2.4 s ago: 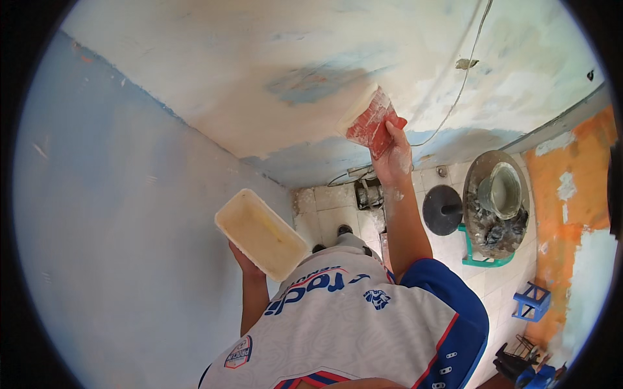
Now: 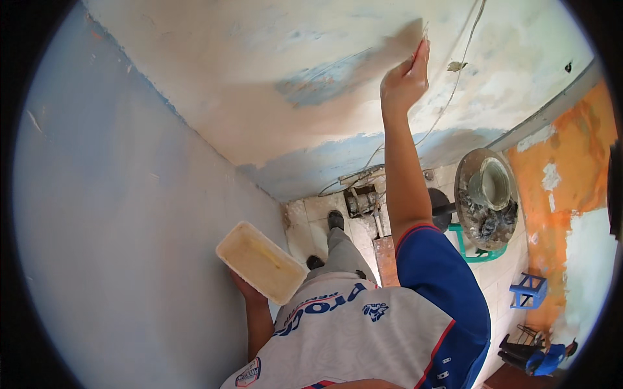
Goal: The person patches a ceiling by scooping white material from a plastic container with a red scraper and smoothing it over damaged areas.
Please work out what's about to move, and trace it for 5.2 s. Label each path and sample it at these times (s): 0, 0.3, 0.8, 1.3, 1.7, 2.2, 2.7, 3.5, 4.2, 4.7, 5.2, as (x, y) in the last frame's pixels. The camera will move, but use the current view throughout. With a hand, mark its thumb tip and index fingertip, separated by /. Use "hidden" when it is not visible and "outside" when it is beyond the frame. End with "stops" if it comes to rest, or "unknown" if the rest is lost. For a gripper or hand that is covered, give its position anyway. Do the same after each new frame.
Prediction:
red plastic scraper: (422, 44) (309, 93) (295, 95) (316, 84) (327, 143) (324, 176) (383, 176) (401, 174) (363, 173) (335, 181) (316, 167)
rectangular white plastic container: hidden hidden hidden hidden (270, 264) (274, 182) (295, 151) (355, 179) (326, 190) (295, 202) (284, 210)
right hand: (405, 59)/(417, 42) (317, 113)/(320, 93) (284, 112)/(290, 93) (307, 107)/(307, 87) (335, 149)/(334, 137) (345, 188)/(341, 174) (414, 177)/(407, 164) (411, 162)/(396, 149) (373, 157)/(362, 149) (344, 167)/(334, 161) (335, 170)/(321, 161)

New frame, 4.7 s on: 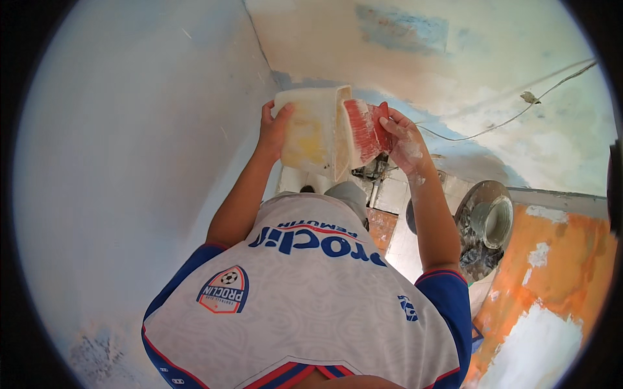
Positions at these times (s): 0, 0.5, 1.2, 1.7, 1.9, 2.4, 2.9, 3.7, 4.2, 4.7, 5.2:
red plastic scraper: (366, 129) (356, 105) (395, 103) (442, 44) (393, 36) (383, 45) (414, 59) (402, 46) (474, 59) (475, 55) (424, 41)
rectangular white plastic container: (313, 131) (298, 134) (301, 138) (297, 136) (293, 142) (291, 140) hidden hidden (287, 145) stops
left hand: (291, 106)/(281, 103) (262, 118)/(286, 116) (265, 121)/(287, 119) (258, 121)/(281, 118) (255, 126)/(279, 122) (252, 129)/(275, 124) unknown
right hand: (383, 120)/(374, 110) (374, 117)/(363, 102) (387, 112)/(385, 110) (416, 41)/(417, 49) (368, 40)/(373, 49) (368, 57)/(371, 65) (394, 60)/(397, 68) (391, 59)/(394, 67) (441, 53)/(438, 64) (441, 51)/(441, 61) (412, 52)/(413, 62)

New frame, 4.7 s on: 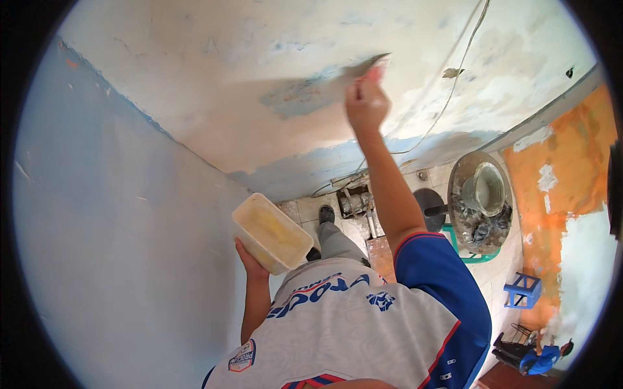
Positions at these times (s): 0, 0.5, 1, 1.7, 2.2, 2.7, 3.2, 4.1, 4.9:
red plastic scraper: (376, 71) (324, 90) (276, 118) (394, 71) (386, 63) (385, 79) (407, 74) (337, 109) (380, 87)
rectangular white plastic container: (272, 233) (269, 236) (266, 239) (259, 244) (264, 239) (253, 233) (252, 231) (242, 220) (247, 216)
right hand: (344, 89)/(348, 98) (320, 108)/(325, 117) (293, 129)/(296, 131) (364, 86)/(366, 95) (361, 83)/(363, 92) (363, 87)/(363, 100) (368, 88)/(370, 98) (337, 127)/(340, 132) (360, 106)/(364, 115)

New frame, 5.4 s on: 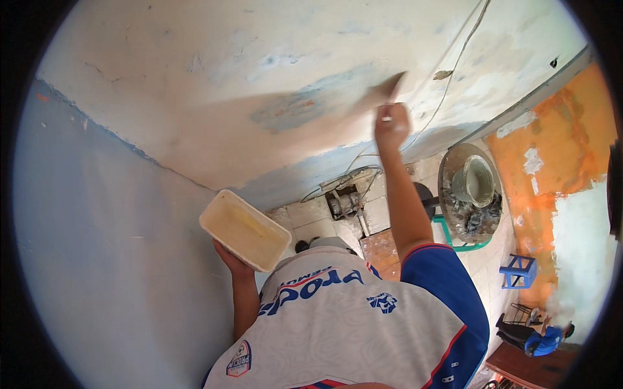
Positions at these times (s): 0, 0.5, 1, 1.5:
red plastic scraper: (395, 90) (413, 87) (423, 82) (407, 89)
right hand: (376, 109)/(376, 117) (386, 101)/(385, 108) (394, 96)/(395, 105) (384, 107)/(384, 112)

